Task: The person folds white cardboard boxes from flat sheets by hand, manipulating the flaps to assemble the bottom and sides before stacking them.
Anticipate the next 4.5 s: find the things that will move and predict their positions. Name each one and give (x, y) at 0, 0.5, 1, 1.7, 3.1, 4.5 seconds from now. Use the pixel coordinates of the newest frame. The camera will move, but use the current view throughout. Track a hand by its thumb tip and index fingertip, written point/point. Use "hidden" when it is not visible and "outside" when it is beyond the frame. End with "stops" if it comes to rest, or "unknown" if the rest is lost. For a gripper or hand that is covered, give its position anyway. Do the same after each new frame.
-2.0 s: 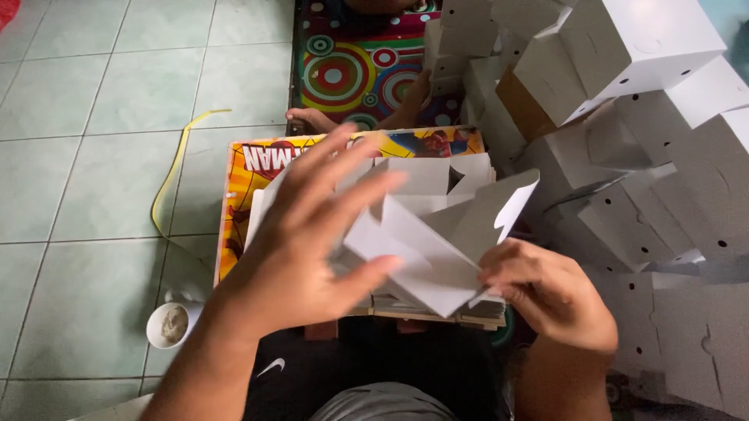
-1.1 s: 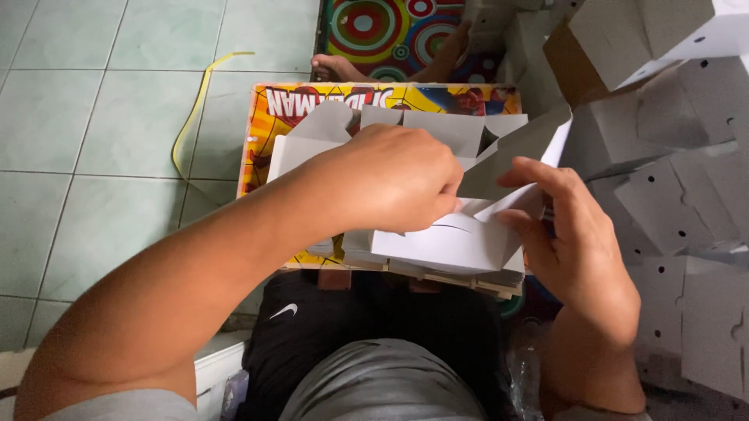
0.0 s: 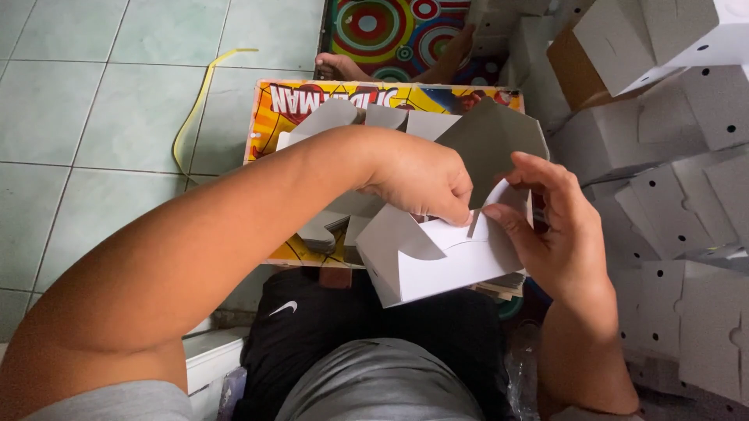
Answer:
white cardboard box: (451, 222) (453, 227) (446, 224) (456, 217) (464, 227) (494, 213)
left hand: (461, 220)/(442, 233) (462, 228)/(442, 227) (459, 226)/(440, 223) (454, 231)/(438, 237) (436, 261)/(421, 240) (478, 246)/(479, 216)
right hand: (491, 211)/(521, 160) (474, 241)/(507, 175) (500, 220)/(498, 186) (503, 237)/(479, 201) (470, 319)/(464, 234) (484, 284)/(493, 234)

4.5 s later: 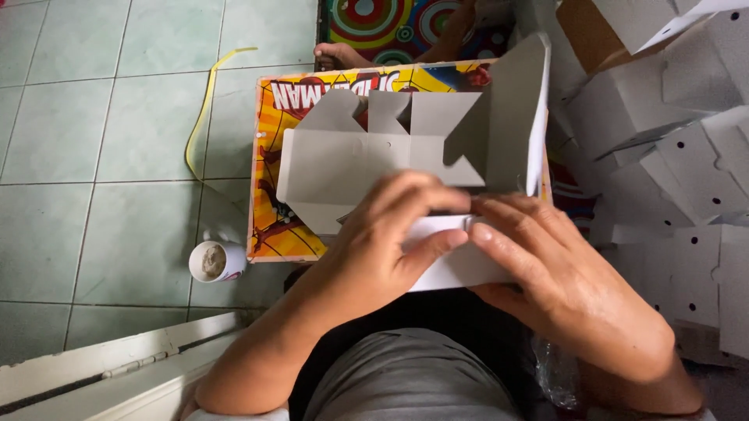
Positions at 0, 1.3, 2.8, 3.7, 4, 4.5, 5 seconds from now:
white cardboard box: (480, 205) (436, 162) (432, 220) (450, 234) (452, 229) (427, 231) (429, 218)
left hand: (464, 241)/(465, 208) (347, 192)/(413, 176) (440, 307)/(360, 185) (450, 316)/(387, 211) (460, 299)/(417, 222) (407, 282)/(366, 165) (411, 253)/(387, 193)
right hand: (479, 277)/(477, 227) (482, 224)/(514, 169) (504, 205)/(473, 181) (527, 239)/(540, 159) (515, 244)/(511, 166) (490, 297)/(479, 170) (446, 255)/(476, 159)

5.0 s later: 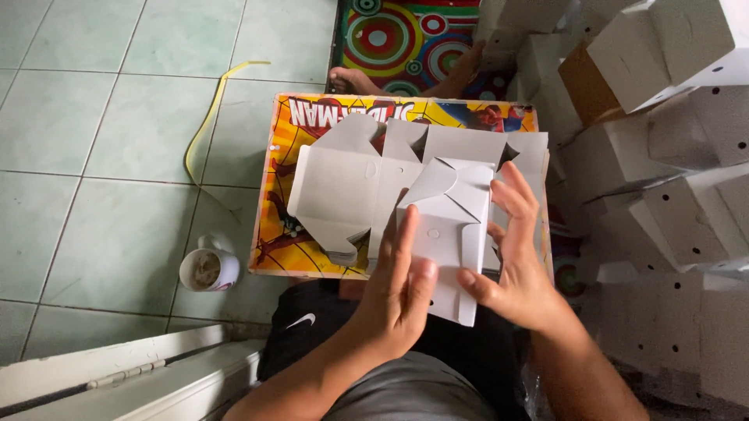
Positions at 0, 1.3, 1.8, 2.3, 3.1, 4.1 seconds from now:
white cardboard box: (447, 237) (462, 241) (465, 238) (438, 244) (481, 293) (447, 204)
left hand: (428, 270)/(410, 210) (434, 303)/(392, 199) (441, 294)/(391, 194) (401, 265)/(422, 228) (466, 364)/(424, 244) (393, 202)/(433, 204)
right hand: (461, 275)/(492, 187) (499, 281)/(500, 176) (491, 290)/(499, 170) (526, 258)/(502, 167) (539, 354)/(507, 209) (485, 261)/(488, 246)

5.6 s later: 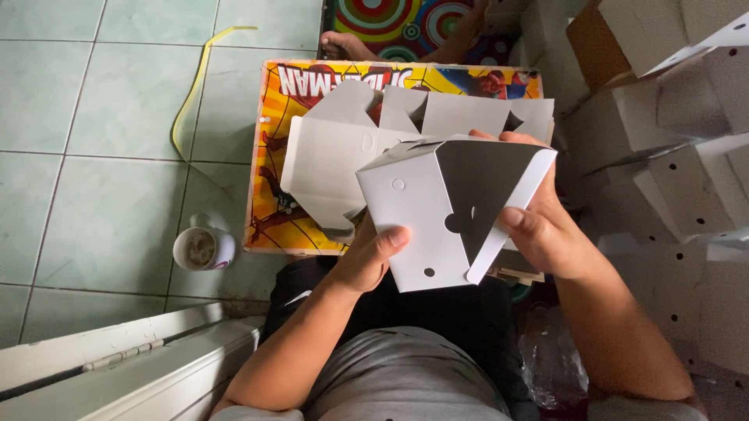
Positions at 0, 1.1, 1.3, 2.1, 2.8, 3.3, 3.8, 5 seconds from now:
white cardboard box: (447, 210) (452, 229) (456, 232) (466, 233) (411, 194) (421, 186) (429, 197) (433, 201)
left hand: (404, 230)/(420, 190) (427, 301)/(393, 168) (432, 307)/(400, 177) (441, 317)/(419, 187) (363, 199)/(409, 212) (375, 171)/(435, 179) (403, 199)/(355, 141) (433, 202)/(405, 138)
right hand: (508, 214)/(507, 140) (519, 270)/(495, 235) (534, 258)/(511, 240) (546, 252)/(493, 238) (516, 294)/(511, 221) (472, 222)/(492, 168) (456, 210)/(471, 155) (451, 229)/(462, 167)

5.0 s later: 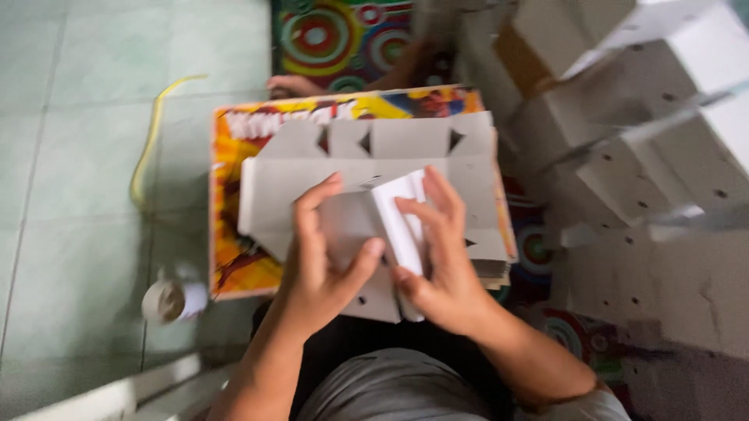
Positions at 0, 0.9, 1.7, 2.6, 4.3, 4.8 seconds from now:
white cardboard box: (374, 243) (371, 253) (370, 255) (362, 205) hidden hidden
left hand: (373, 245)/(339, 188) (365, 264)/(332, 195) (364, 262)/(328, 197) (318, 214)/(348, 203) (411, 272)/(401, 253) (401, 263)/(399, 249)
right hand: (396, 267)/(399, 206) (409, 267)/(395, 208) (400, 267)/(390, 208) (423, 211)/(400, 154) outside (631, 189)/(695, 143)

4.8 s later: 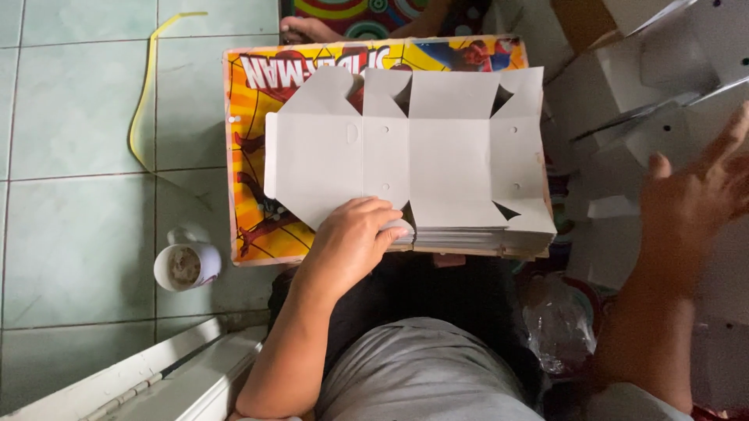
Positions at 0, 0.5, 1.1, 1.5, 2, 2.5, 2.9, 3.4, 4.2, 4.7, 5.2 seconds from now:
flat white cardboard box sheet: (410, 158) (416, 162) (439, 159) (445, 161) (501, 130) (502, 122) (501, 125) (492, 130) (492, 131) (490, 122) (413, 138)
left hand: (403, 231)/(400, 215) (398, 224)/(390, 217) (418, 221)/(407, 179) (422, 190)/(413, 200) (427, 193)/(414, 203) (431, 200)/(419, 207) (433, 209)/(423, 212) (444, 224)/(426, 219) (455, 225)/(436, 221) (471, 238)/(444, 209) (463, 252)/(445, 199)
right hand: (650, 158)/(735, 109) (492, 240)/(483, 216) (495, 185)/(498, 189) (586, 219)/(553, 187) (578, 227)/(546, 218) (536, 256)/(524, 221) (538, 248)/(524, 221) (536, 239)/(524, 218) (530, 245)/(517, 219) (539, 171)/(528, 158) (489, 122)/(510, 67)

